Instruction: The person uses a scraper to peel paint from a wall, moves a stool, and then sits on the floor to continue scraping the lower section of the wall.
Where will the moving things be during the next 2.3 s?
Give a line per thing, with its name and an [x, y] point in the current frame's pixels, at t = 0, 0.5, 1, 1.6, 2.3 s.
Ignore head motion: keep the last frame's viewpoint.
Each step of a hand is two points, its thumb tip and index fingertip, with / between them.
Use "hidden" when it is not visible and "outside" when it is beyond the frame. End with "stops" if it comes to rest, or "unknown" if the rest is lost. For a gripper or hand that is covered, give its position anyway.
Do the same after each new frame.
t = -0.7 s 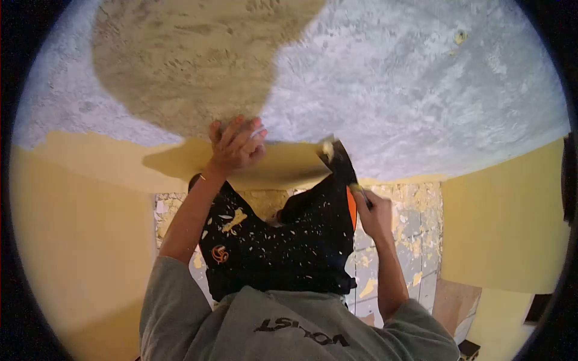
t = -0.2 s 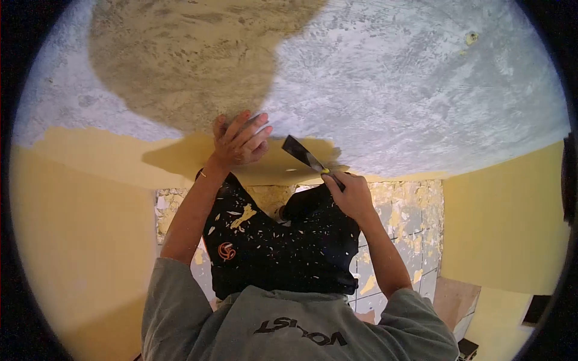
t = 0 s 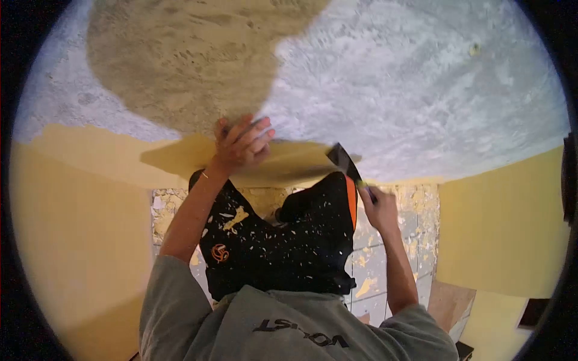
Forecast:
paint scraper with black and yellow handle: [353, 173] [355, 196] [310, 205] [318, 213] [326, 208]
left hand: [262, 138]/[271, 132] [260, 156]/[268, 143] [169, 231]/[157, 222] [211, 219]/[205, 201] [228, 220]/[222, 200]
right hand: [360, 191]/[361, 191] [361, 215]/[362, 216] [320, 222]/[324, 217] [326, 229]/[330, 226] [333, 225]/[336, 222]

